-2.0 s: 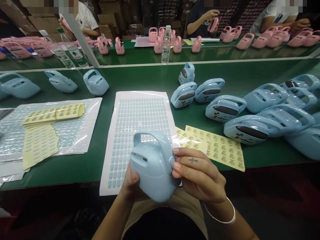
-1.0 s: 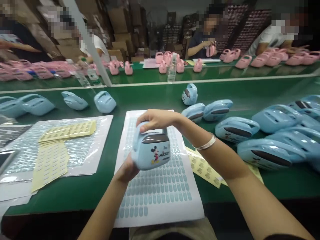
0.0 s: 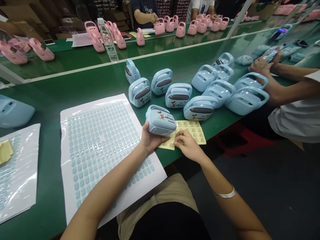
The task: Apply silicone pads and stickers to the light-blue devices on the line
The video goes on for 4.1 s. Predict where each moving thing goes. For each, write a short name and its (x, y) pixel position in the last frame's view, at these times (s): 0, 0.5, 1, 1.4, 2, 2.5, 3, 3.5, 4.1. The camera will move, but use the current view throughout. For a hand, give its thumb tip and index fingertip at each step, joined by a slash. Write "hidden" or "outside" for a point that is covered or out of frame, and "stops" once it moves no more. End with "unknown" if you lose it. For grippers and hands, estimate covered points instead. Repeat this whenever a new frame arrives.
light-blue Mickey speaker with handle: (161, 121) (158, 121) (158, 121) (157, 121) (132, 115) (87, 108) (54, 104) (30, 100) (30, 100)
light-blue Mickey speaker with handle: (132, 71) (132, 71) (132, 71) (132, 71) (132, 71) (132, 71) (132, 71) (110, 69) (63, 102)
left hand: (147, 119)/(162, 119) (138, 120)/(163, 117) (140, 120)/(163, 118) (139, 119)/(161, 116) (123, 124)/(133, 107) unknown
right hand: (174, 142)/(174, 145) (169, 131)/(169, 133) (164, 125)/(163, 127) (170, 139)/(171, 142) (168, 141)/(168, 145) (168, 145)/(173, 149) (168, 144)/(172, 151) (167, 142)/(171, 149) (162, 139)/(167, 143)

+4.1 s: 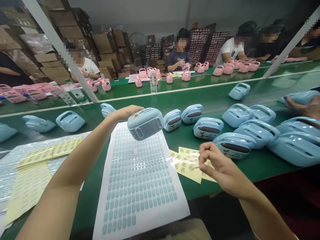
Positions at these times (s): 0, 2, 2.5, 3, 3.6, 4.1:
light-blue Mickey speaker with handle: (146, 124) (135, 170) (140, 171) (122, 188) (98, 211) (113, 223)
left hand: (142, 118)/(147, 117) (132, 144)/(124, 138) (129, 146)/(126, 139) unknown
right hand: (198, 164)/(200, 169) (188, 167)/(190, 170) (198, 160)/(200, 163) (194, 165)/(197, 162) (134, 217)/(135, 227) (156, 200)/(156, 198)

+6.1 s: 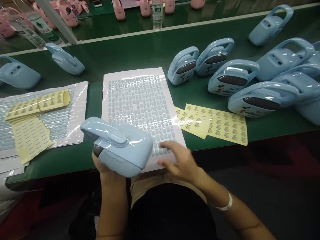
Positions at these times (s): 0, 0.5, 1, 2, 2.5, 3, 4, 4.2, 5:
light-blue Mickey speaker with handle: hidden (131, 163) (152, 164) (149, 160) (99, 75) (146, 48) (132, 40) stops
light-blue Mickey speaker with handle: (183, 65) (183, 65) (183, 65) (183, 65) (183, 65) (183, 65) (154, 113) (144, 117) (149, 124)
small light-blue oval silicone pad: hidden hidden (169, 167) (159, 153) hidden hidden hidden hidden hidden
right hand: (161, 163)/(156, 147) (176, 149)/(173, 150) (171, 180)/(165, 192) (187, 183)/(159, 145) (85, 36)/(98, 52) (130, 30)/(133, 30) (188, 99)/(176, 104) (170, 159)/(169, 151) (166, 157)/(166, 151)

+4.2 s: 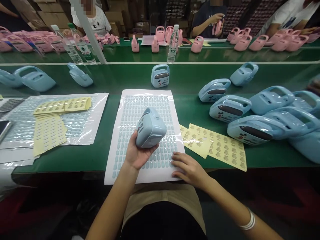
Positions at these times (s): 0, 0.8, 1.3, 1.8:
light-blue Mickey speaker with handle: (150, 129) (154, 136) (152, 147) (158, 157)
left hand: (138, 128)/(147, 128) (144, 140)/(149, 131) (139, 146)/(145, 134) (145, 155)/(153, 145)
right hand: (173, 171)/(172, 163) (169, 169)/(169, 163) (176, 174)/(172, 168) (182, 158)/(182, 156)

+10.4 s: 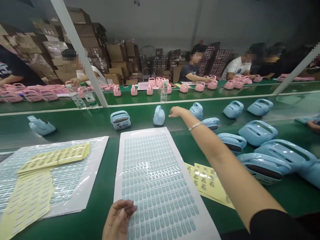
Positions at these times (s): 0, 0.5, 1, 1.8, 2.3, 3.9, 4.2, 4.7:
light-blue Mickey speaker with handle: (210, 124) (196, 117) (134, 210) (126, 215) (144, 227) hidden (108, 218) (118, 214)
left hand: (123, 203)/(122, 203) (158, 194)/(151, 182) (126, 233)/(119, 201) outside/(114, 208) outside/(137, 218) unknown
right hand: (168, 110)/(170, 110) (191, 122)/(192, 122) (157, 197)/(149, 191) outside (158, 234)/(161, 238) (153, 214)/(143, 201) outside outside

